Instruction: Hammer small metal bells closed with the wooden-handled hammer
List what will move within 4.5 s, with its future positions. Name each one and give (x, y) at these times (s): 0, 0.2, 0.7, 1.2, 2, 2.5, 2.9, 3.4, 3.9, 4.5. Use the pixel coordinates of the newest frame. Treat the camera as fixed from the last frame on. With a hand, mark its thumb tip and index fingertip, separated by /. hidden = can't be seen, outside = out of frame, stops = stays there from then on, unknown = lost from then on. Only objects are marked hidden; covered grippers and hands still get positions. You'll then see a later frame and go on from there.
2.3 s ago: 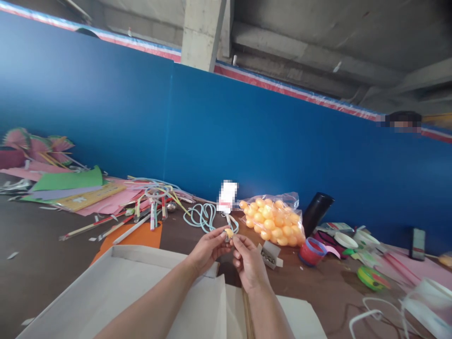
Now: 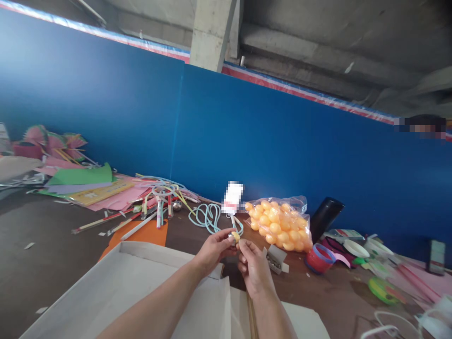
small yellow ball with metal studs: (235, 237) (235, 238) (235, 238) (235, 238) (234, 238) (235, 238) (235, 239) (233, 237) (230, 234) (226, 231)
wooden-handled hammer: (250, 300) (250, 300) (250, 300) (250, 300) (250, 300) (250, 300) (250, 300) (250, 300) (248, 286) (263, 268)
left hand: (234, 237)/(237, 230) (234, 238)/(237, 231) (234, 238)/(237, 230) (234, 238)/(237, 231) (234, 238)/(238, 232) (235, 239)/(238, 234) (235, 240)/(239, 234) (232, 235)/(237, 231) (227, 231)/(232, 228) (225, 229)/(226, 226)
right hand: (241, 240)/(241, 242) (241, 240)/(241, 243) (242, 239)/(241, 243) (242, 240)/(241, 243) (241, 240)/(239, 236) (239, 240)/(238, 238) (239, 241)/(238, 238) (245, 237)/(241, 238) (244, 274)/(250, 271) (258, 249)/(249, 243)

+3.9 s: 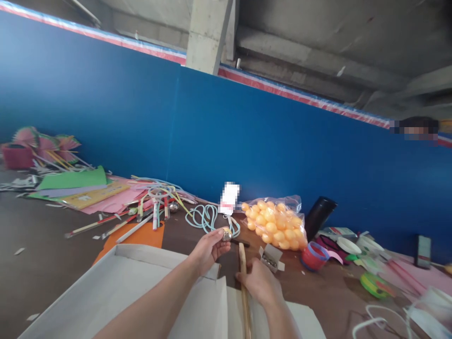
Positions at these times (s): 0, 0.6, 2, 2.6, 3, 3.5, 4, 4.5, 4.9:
wooden-handled hammer: (244, 285) (258, 266) (257, 266) (256, 267) (259, 265) (257, 265) (252, 265) (252, 268) (253, 269)
right hand: (240, 273)/(246, 270) (254, 249)/(245, 243) (249, 252)/(242, 252) (249, 252)/(242, 250) (255, 250)/(246, 242) (254, 251)/(245, 241) (249, 256)/(240, 251) (248, 255)/(241, 257) (250, 254)/(241, 247)

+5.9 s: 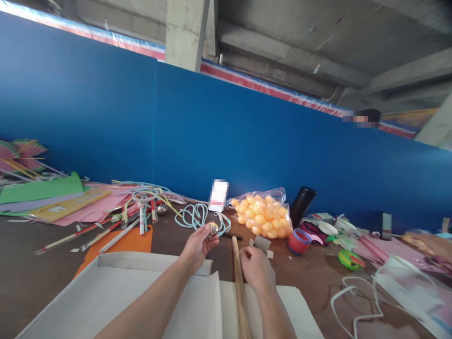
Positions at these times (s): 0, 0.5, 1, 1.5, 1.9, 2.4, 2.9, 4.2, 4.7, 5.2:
small yellow ball with metal studs: (213, 229) (214, 229) (215, 230) (215, 230) (216, 230) (216, 231) (220, 231) (209, 235) (195, 242) (194, 240)
left hand: (211, 227)/(214, 223) (212, 228)/(215, 224) (213, 228)/(216, 224) (214, 229)/(216, 224) (214, 229)/(216, 224) (214, 229)/(218, 224) (216, 230)/(221, 223) (212, 235)/(210, 229) (197, 245)/(194, 235) (197, 240)/(194, 233)
right hand: (244, 250)/(242, 253) (262, 243)/(260, 245) (260, 249)/(260, 252) (267, 251)/(267, 256) (268, 257)/(264, 257) (256, 238)/(255, 239) (243, 237)/(241, 240) (259, 242)/(256, 240) (216, 266)/(212, 268) (193, 287)/(201, 281)

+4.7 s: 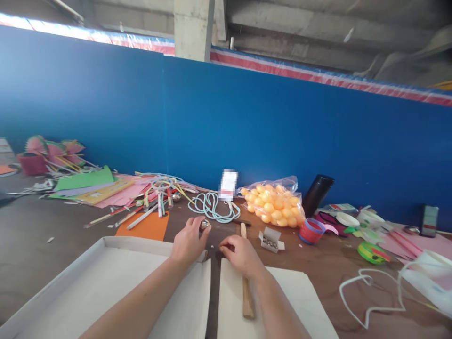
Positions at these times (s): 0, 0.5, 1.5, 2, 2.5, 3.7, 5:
small yellow ball with metal studs: (204, 225) (204, 223) (203, 223) (204, 223) (217, 221) (232, 223) (232, 222)
left hand: (206, 227)/(204, 219) (206, 223)/(204, 218) (206, 223)/(204, 219) (207, 224)/(204, 220) (221, 221)/(217, 218) (236, 224)/(236, 220) (236, 225)/(236, 216)
right hand: (223, 247)/(220, 248) (203, 262)/(210, 258) (216, 244)/(213, 242) (217, 243)/(216, 245) (273, 231)/(268, 234) (241, 224)/(240, 220) (238, 224)/(239, 228)

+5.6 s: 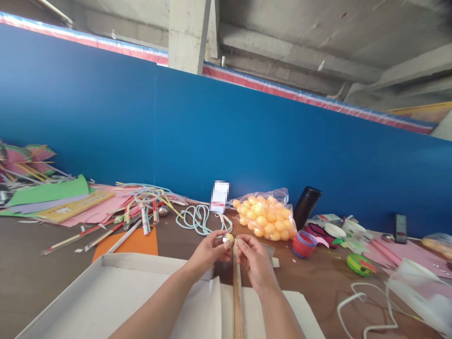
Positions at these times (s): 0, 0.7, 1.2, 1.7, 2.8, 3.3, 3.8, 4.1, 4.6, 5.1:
left hand: (229, 243)/(230, 233) (227, 239)/(232, 234) (220, 234)/(227, 232) (221, 234)/(227, 234) (218, 232)/(225, 228) (216, 232)/(225, 227) (221, 234)/(228, 231) stops
right hand: (241, 239)/(238, 239) (240, 240)/(236, 238) (239, 244)/(233, 230) (239, 249)/(230, 230) stops

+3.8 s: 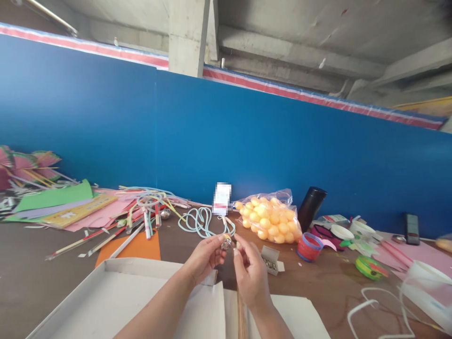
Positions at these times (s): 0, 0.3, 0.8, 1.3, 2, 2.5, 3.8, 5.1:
small yellow ball with metal studs: (227, 242) (226, 243) (226, 243) (226, 242) (230, 246) (231, 248) stops
left hand: (224, 238)/(231, 235) (224, 237)/(232, 236) (224, 237)/(232, 238) (225, 238)/(231, 234) (232, 248)/(233, 235) (234, 253)/(233, 240) (231, 257)/(235, 240) (232, 257)/(235, 242)
right hand: (239, 251)/(236, 235) (240, 251)/(237, 235) (237, 253)/(232, 234) (238, 252)/(234, 236) (240, 245)/(236, 246) (237, 247)/(236, 248) (240, 249)/(239, 251) (239, 249)/(240, 250)

